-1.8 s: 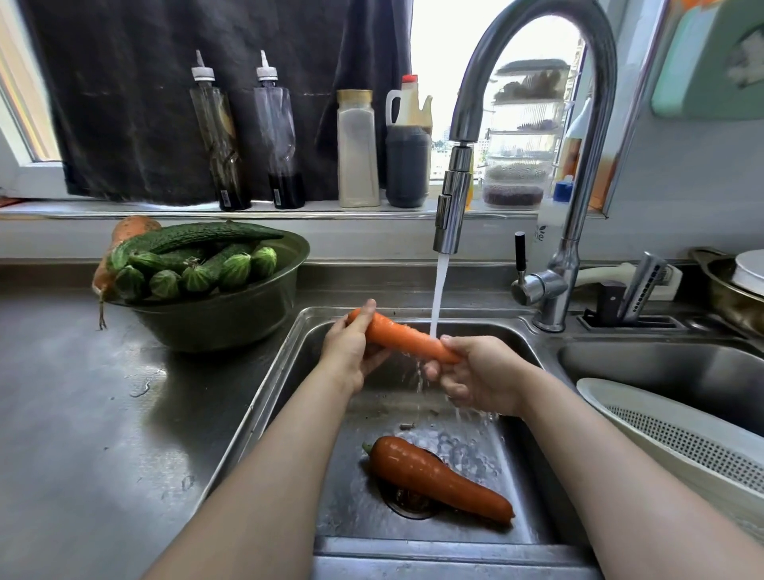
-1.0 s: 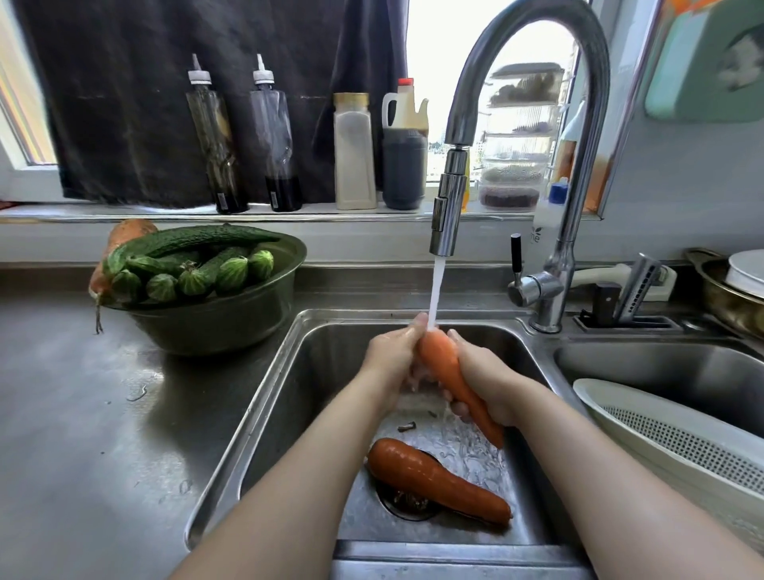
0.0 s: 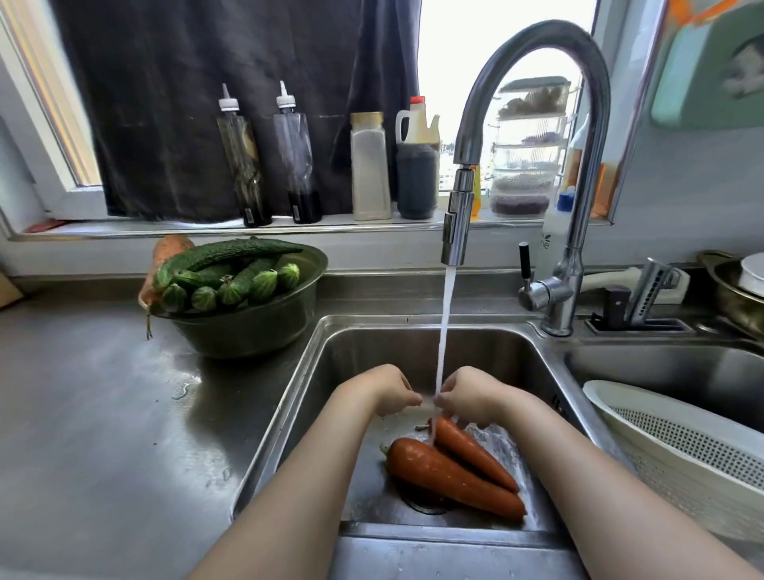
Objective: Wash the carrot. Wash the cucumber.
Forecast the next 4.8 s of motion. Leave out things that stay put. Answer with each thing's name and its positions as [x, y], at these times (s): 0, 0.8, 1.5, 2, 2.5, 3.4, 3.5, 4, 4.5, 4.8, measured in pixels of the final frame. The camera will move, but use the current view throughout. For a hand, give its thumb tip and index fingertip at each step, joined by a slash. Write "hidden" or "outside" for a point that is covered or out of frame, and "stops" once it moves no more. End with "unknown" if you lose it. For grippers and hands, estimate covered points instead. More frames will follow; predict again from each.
long curved green cucumber: [227, 250] [224, 249] [221, 249] [277, 204] [441, 353] [434, 382] [427, 377] [419, 349] [445, 349] [465, 367]
left hand: [423, 395]/[415, 397] [245, 221]/[258, 227] [206, 264]/[216, 252] [261, 214]/[282, 197] [424, 290]/[426, 295] [397, 329]/[417, 335] [382, 326]/[407, 329] [399, 316]/[419, 314] [421, 313]/[443, 318] [463, 333]/[460, 342]
right hand: [435, 398]/[440, 409] [284, 238]/[271, 242] [239, 259]/[237, 245] [287, 213]/[300, 214] [435, 346]/[436, 368] [428, 372]/[419, 387] [423, 355]/[416, 390] [418, 364]/[418, 370] [452, 325]/[442, 383] [466, 330]/[448, 382]

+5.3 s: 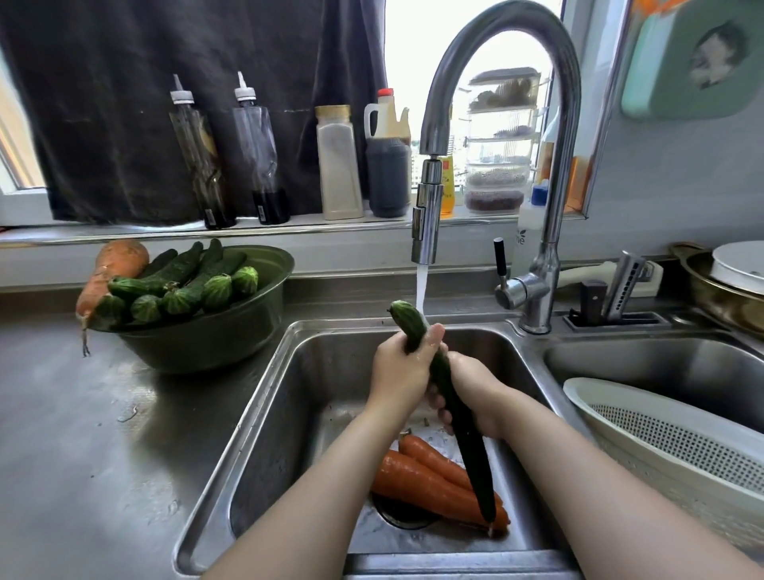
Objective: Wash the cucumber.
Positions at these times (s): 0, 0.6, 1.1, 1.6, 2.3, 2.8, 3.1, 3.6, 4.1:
long curved green cucumber: [455, 404] [455, 427] [441, 435] [440, 425] [455, 437] [455, 427] [466, 422] [446, 425] [381, 412]
left hand: [437, 327]/[438, 344] [427, 315]/[428, 326] [425, 338]/[429, 339] [401, 317]/[430, 350] [409, 333]/[442, 333] [363, 315]/[404, 322] [372, 321]/[423, 342] [425, 337]/[435, 333] [382, 324]/[386, 335]
right hand: [437, 345]/[434, 388] [424, 367]/[427, 411] [413, 380]/[407, 416] [421, 373]/[419, 417] [434, 385]/[428, 416] [431, 355]/[427, 402] [446, 350]/[431, 394] [426, 336]/[409, 398] [407, 441]/[384, 435]

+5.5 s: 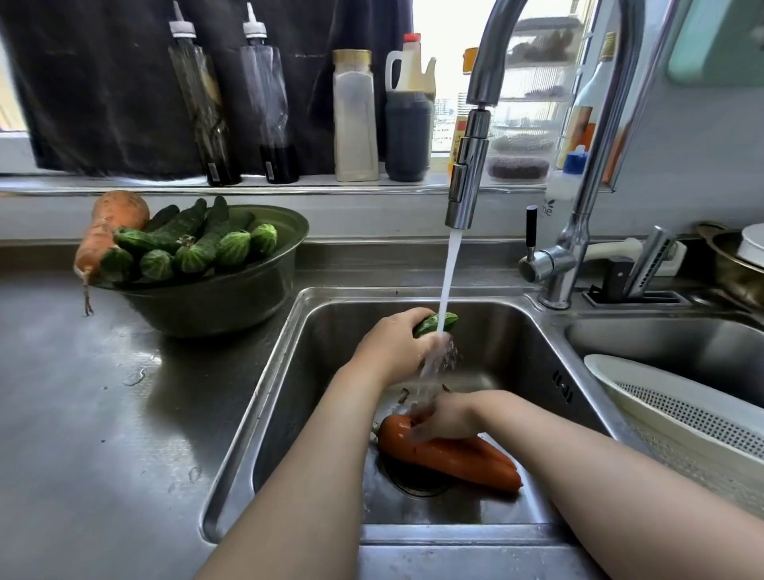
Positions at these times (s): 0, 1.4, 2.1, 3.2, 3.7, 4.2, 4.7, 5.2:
slender orange carrot: [480, 445] [481, 449] [470, 443] [467, 454] [467, 454] [458, 448] [513, 447] [513, 447]
thick orange carrot: [448, 456] [460, 476] stops
long curved green cucumber: [426, 326] [424, 324] [423, 324] [452, 360] [425, 379] [412, 359] [423, 349] [441, 351]
left hand: [444, 332]/[440, 314] [439, 331]/[436, 315] [437, 327]/[438, 316] [459, 293]/[466, 315] [433, 279]/[419, 297] [418, 294]/[420, 294] [420, 308]/[422, 294] [425, 296]/[447, 296]
right hand: [408, 448]/[405, 415] [437, 414]/[403, 422] [446, 422]/[426, 403] [417, 373]/[413, 361] [422, 410]/[425, 366] [451, 448]/[470, 448] [456, 383]/[454, 349] [420, 385]/[425, 381]

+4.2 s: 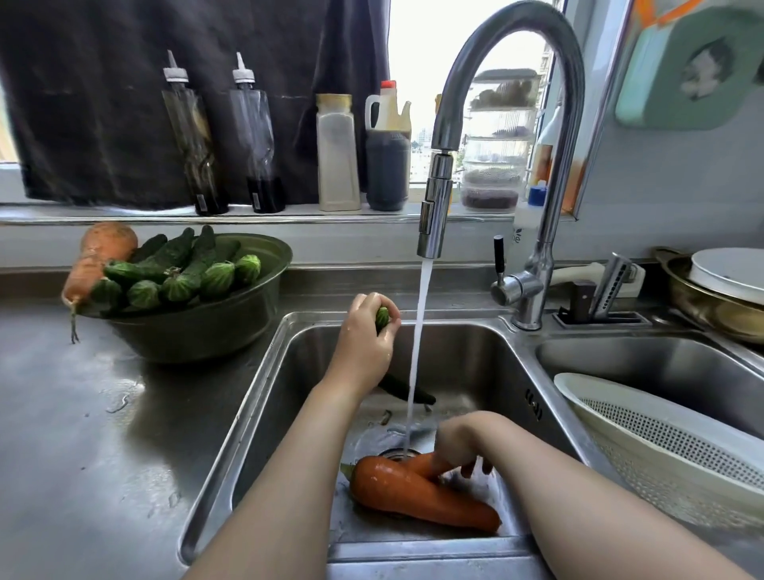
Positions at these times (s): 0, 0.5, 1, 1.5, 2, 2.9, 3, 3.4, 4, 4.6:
long curved green cucumber: [390, 380] [401, 371] [419, 372] [420, 366] [453, 391] [433, 410] [431, 412] [444, 413] [420, 352] [421, 343]
left hand: [395, 318]/[397, 318] [398, 332]/[399, 318] [402, 320]/[423, 320] [402, 307]/[419, 312] [409, 313]/[417, 306] [405, 288]/[399, 320] [395, 283]/[396, 317] [453, 336]/[441, 341] [419, 323]/[426, 320] [382, 303]/[406, 302]
right hand: [431, 468]/[450, 468] [436, 403]/[434, 370] [399, 406]/[403, 402] [390, 375]/[388, 358] [434, 308]/[420, 340] [407, 322]/[387, 368] [396, 353]/[387, 380] [407, 391]/[406, 385] [407, 383]/[413, 389] [416, 321]/[414, 367]

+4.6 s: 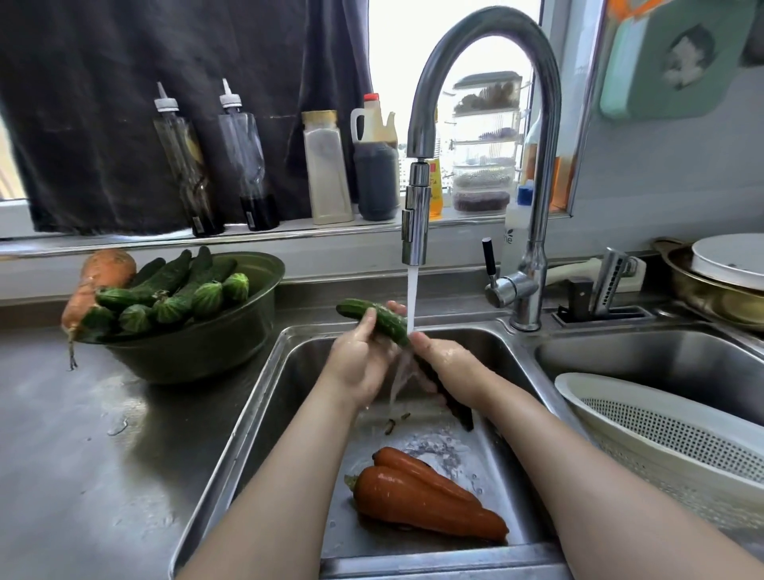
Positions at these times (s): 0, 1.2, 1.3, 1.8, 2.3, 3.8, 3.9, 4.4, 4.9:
long curved green cucumber: [414, 350] [382, 345] [391, 339] [375, 351] [380, 359] [410, 383] [407, 383] [362, 357] [434, 421]
left hand: [374, 312]/[397, 310] [378, 315]/[380, 313] [396, 322]/[399, 318] [369, 315]/[377, 334] [377, 309]/[383, 333] [355, 315]/[357, 326] [354, 314]/[351, 322] [276, 317]/[292, 325] [379, 338]/[397, 340]
right hand: [407, 328]/[408, 375] [397, 336]/[403, 377] [401, 324]/[405, 383] [386, 350]/[389, 387] [388, 367]/[390, 394] [398, 385]/[393, 392] [389, 379]/[389, 391] [384, 372]/[392, 390] [404, 406]/[404, 395]

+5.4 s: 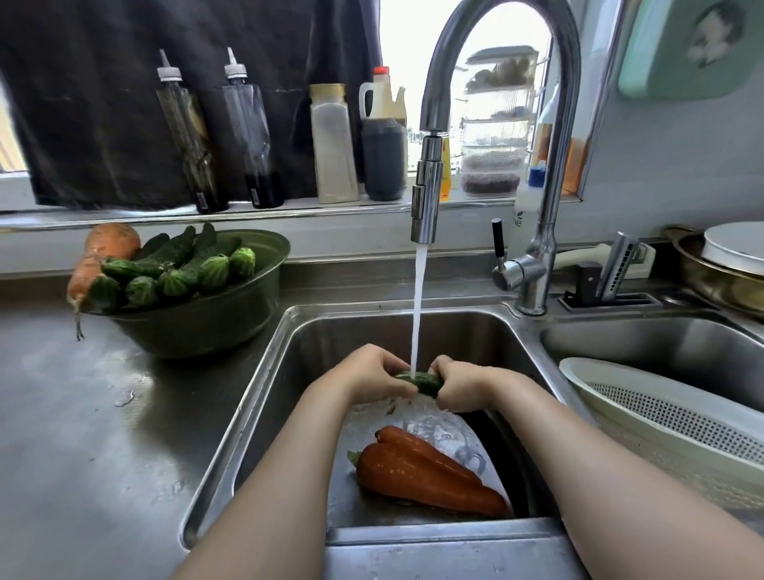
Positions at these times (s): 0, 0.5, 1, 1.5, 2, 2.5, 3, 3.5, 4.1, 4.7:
long curved green cucumber: [472, 416] [446, 441] stops
dark green cucumber: [240, 259] [240, 259] [240, 259] [244, 257] [268, 214] [379, 261] [382, 329] [381, 365] [399, 392] [429, 409]
left hand: [413, 389]/[413, 375] [396, 389]/[390, 385] [355, 307]/[359, 317] [213, 259]/[225, 247] [244, 233]/[231, 176] [372, 280]/[376, 270] [407, 356]/[419, 335] [424, 391]/[404, 372] [422, 354]/[430, 374] [440, 380]/[443, 377]
right hand: [443, 401]/[432, 383] [418, 419]/[421, 419] [357, 322]/[357, 331] [246, 281]/[233, 246] [279, 167]/[283, 164] [414, 257]/[413, 246] [425, 322]/[424, 348] [414, 338]/[432, 377] [426, 312]/[428, 321] [416, 303]/[405, 313]

